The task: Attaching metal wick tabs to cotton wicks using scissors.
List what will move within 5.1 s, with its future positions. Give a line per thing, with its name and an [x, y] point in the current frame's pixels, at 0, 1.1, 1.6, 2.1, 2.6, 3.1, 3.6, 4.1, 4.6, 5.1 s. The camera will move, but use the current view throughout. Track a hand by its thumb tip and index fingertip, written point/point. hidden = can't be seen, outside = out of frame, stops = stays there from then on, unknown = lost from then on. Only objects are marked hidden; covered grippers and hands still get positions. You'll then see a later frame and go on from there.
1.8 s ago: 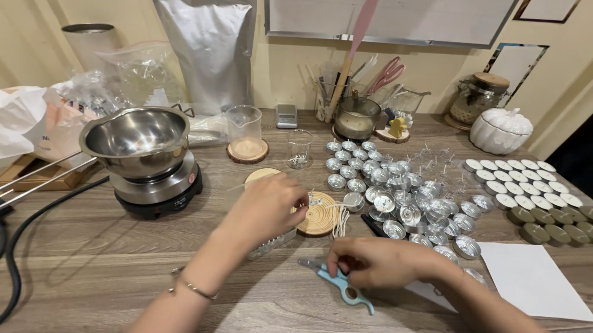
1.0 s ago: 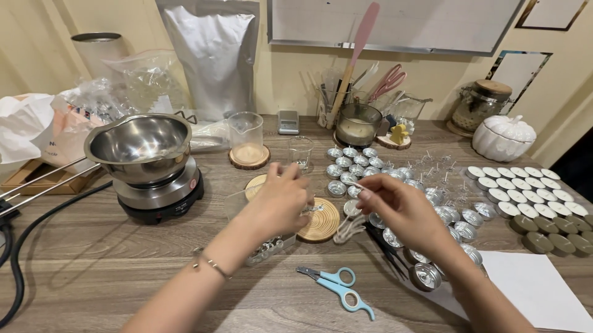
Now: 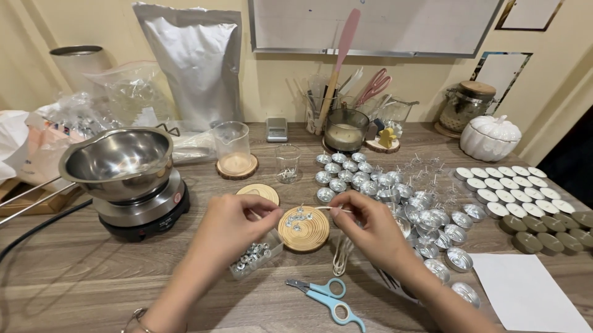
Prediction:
bundle of white cotton wick: [341, 253] [340, 238] [347, 254] [354, 269] [362, 285] [347, 277] [347, 289] [366, 292] [357, 287] [350, 286]
small metal wick tab: [281, 211] [309, 212] [306, 212] [305, 216] [310, 222] stops
left hand: [276, 215]/[274, 206] [297, 217]/[306, 210] [301, 222]/[304, 212] [301, 225]/[302, 213] [305, 230]/[308, 217] [303, 229]/[307, 216] [303, 230]/[306, 218] [306, 232]/[308, 222] [301, 229]/[306, 221] [304, 232]/[308, 213]
right hand: [333, 214]/[329, 212] [316, 222]/[319, 215] [317, 224]/[316, 212] [316, 226]/[313, 214] [316, 222]/[310, 232] [316, 228]/[316, 223] [314, 229]/[312, 227] [315, 229]/[309, 227] [315, 225]/[305, 226] [322, 223]/[313, 227]

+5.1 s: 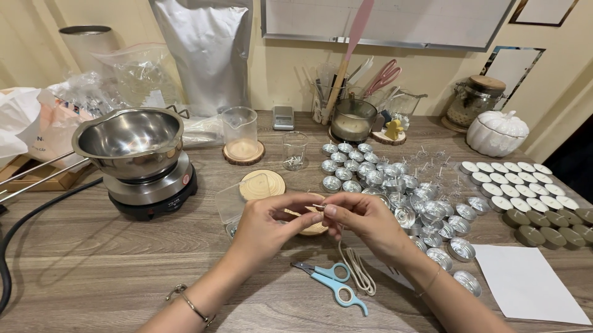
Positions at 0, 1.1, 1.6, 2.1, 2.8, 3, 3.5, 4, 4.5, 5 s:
light blue scissors: [329, 279] [329, 274] [330, 278] [327, 277] [324, 271] [327, 260] [335, 245] [328, 237] [328, 242] [331, 243]
bundle of white cotton wick: [358, 270] [353, 243] stops
left hand: [314, 215]/[318, 197] [310, 207]/[312, 200] stops
right hand: [331, 208]/[321, 212] [348, 285]/[331, 261] [350, 296]/[339, 269] [341, 286]/[338, 278] [342, 288]/[332, 262] [340, 283]/[332, 250] [335, 267]/[317, 244] [328, 252]/[308, 240] [325, 259]/[306, 239] [327, 264]/[308, 241]

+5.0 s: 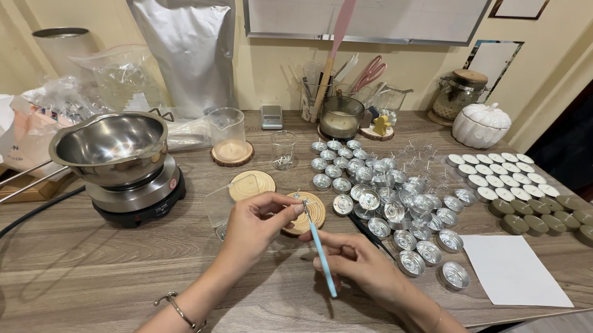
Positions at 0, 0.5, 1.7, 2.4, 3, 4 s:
light blue scissors: [319, 244] [313, 275] [314, 282] stops
bundle of white cotton wick: [335, 247] [335, 247] [290, 284] [333, 266] [336, 258] [336, 255]
small metal wick tab: [304, 203] [288, 199] hidden hidden hidden hidden
left hand: [298, 210]/[300, 205] [286, 202]/[282, 192] [259, 224]/[256, 224] [259, 224]/[255, 228] [295, 208]/[299, 205] [304, 209]/[310, 201]
right hand: [317, 265]/[298, 242] [329, 297]/[321, 265] [292, 274]/[290, 264] [305, 239]/[304, 235] [318, 210]/[314, 208] [320, 211]/[321, 203]

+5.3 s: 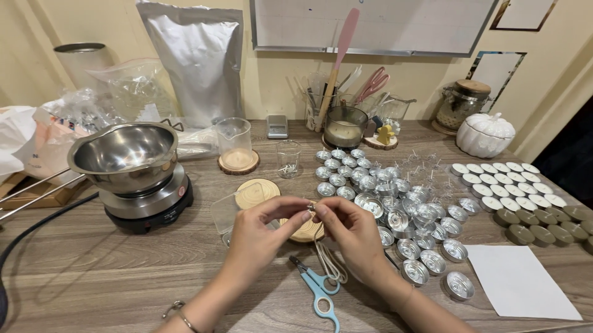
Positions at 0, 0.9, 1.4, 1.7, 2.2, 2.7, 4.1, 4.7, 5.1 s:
light blue scissors: [317, 286] [317, 286] [317, 286] [317, 286] [317, 286] [317, 286] [318, 277] [327, 258] [319, 249]
bundle of white cotton wick: [331, 262] [330, 264] [331, 264] [330, 264] [335, 269] [354, 277] [335, 247] stops
small metal wick tab: [310, 208] [305, 218] [308, 218] [303, 214] [308, 214] [307, 214] [303, 213] [298, 208] [300, 207]
left hand: [305, 216]/[305, 203] [299, 221]/[301, 215] [300, 220]/[305, 214] [298, 218]/[301, 210] [299, 221]/[304, 210] [298, 219]/[303, 209] [297, 218]/[300, 211] [292, 212]/[295, 207] [293, 212]/[297, 205]
right hand: [318, 212]/[311, 212] [307, 228]/[305, 213] [312, 225]/[309, 211] [317, 221]/[314, 213] [314, 222]/[309, 211] [315, 222]/[315, 218] [342, 297]/[332, 275] [332, 276]/[325, 242] [325, 262]/[315, 239]

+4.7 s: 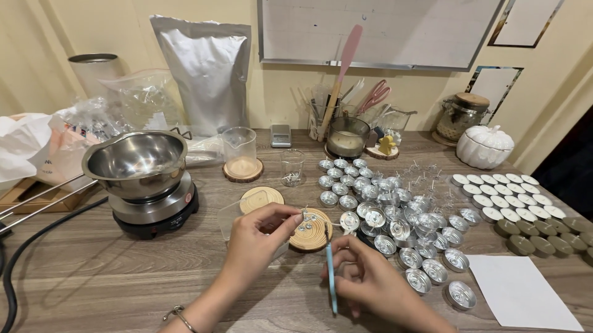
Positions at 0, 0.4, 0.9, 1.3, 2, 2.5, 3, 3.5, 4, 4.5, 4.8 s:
light blue scissors: [331, 265] [324, 257] [321, 256] [319, 251] [324, 254] [354, 239] [347, 243] [322, 261] [329, 286] [336, 285] [336, 285]
bundle of white cotton wick: [338, 255] [338, 255] [338, 255] [338, 255] [338, 255] [338, 255] [338, 255] [338, 255] [343, 241] [344, 247] [344, 266]
left hand: [297, 219]/[300, 215] [298, 219]/[302, 213] [299, 220]/[301, 215] [299, 221]/[301, 216] [300, 224]/[301, 221] [306, 234]/[307, 222] [303, 232]/[302, 215] [308, 239]/[306, 219] [307, 235]/[306, 228] [310, 235]/[307, 226] [289, 235]/[289, 224]
right hand: [336, 284]/[328, 250] [329, 269]/[318, 247] [324, 265]/[315, 249] [323, 262]/[316, 248] [329, 267]/[320, 252] [350, 251]/[351, 227] [346, 255]/[345, 229] [329, 280]/[323, 241] [344, 301]/[329, 266] [333, 258]/[337, 229] [308, 231]/[311, 230]

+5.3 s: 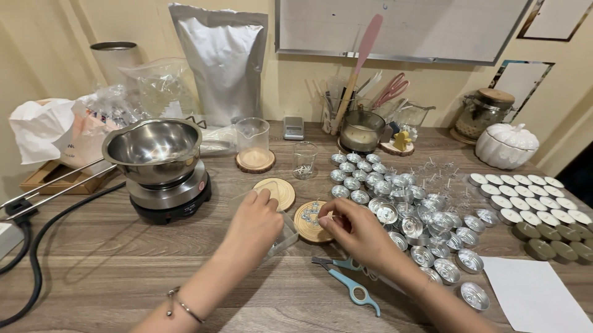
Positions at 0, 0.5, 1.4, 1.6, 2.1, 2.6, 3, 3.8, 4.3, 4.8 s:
bundle of white cotton wick: [364, 268] [364, 270] [364, 258] [365, 259] [352, 263] hidden hidden [356, 266] [362, 267] [362, 270]
small metal wick tab: hidden hidden hidden hidden [301, 204] [320, 214] [324, 216] stops
left hand: [267, 225]/[267, 225] [269, 229]/[269, 227] [275, 218]/[276, 219] [279, 216]/[280, 215] [299, 210]/[296, 209] [315, 216]/[320, 215] [320, 220]/[323, 213] [322, 224]/[324, 216] stops
right hand: [321, 221]/[323, 221] [325, 224]/[328, 224] [339, 208]/[334, 212] [338, 209]/[333, 214] [326, 219]/[321, 217] [326, 220]/[324, 215] [329, 220]/[330, 213] [328, 225]/[328, 217] [331, 224]/[331, 216] [331, 226]/[328, 221]

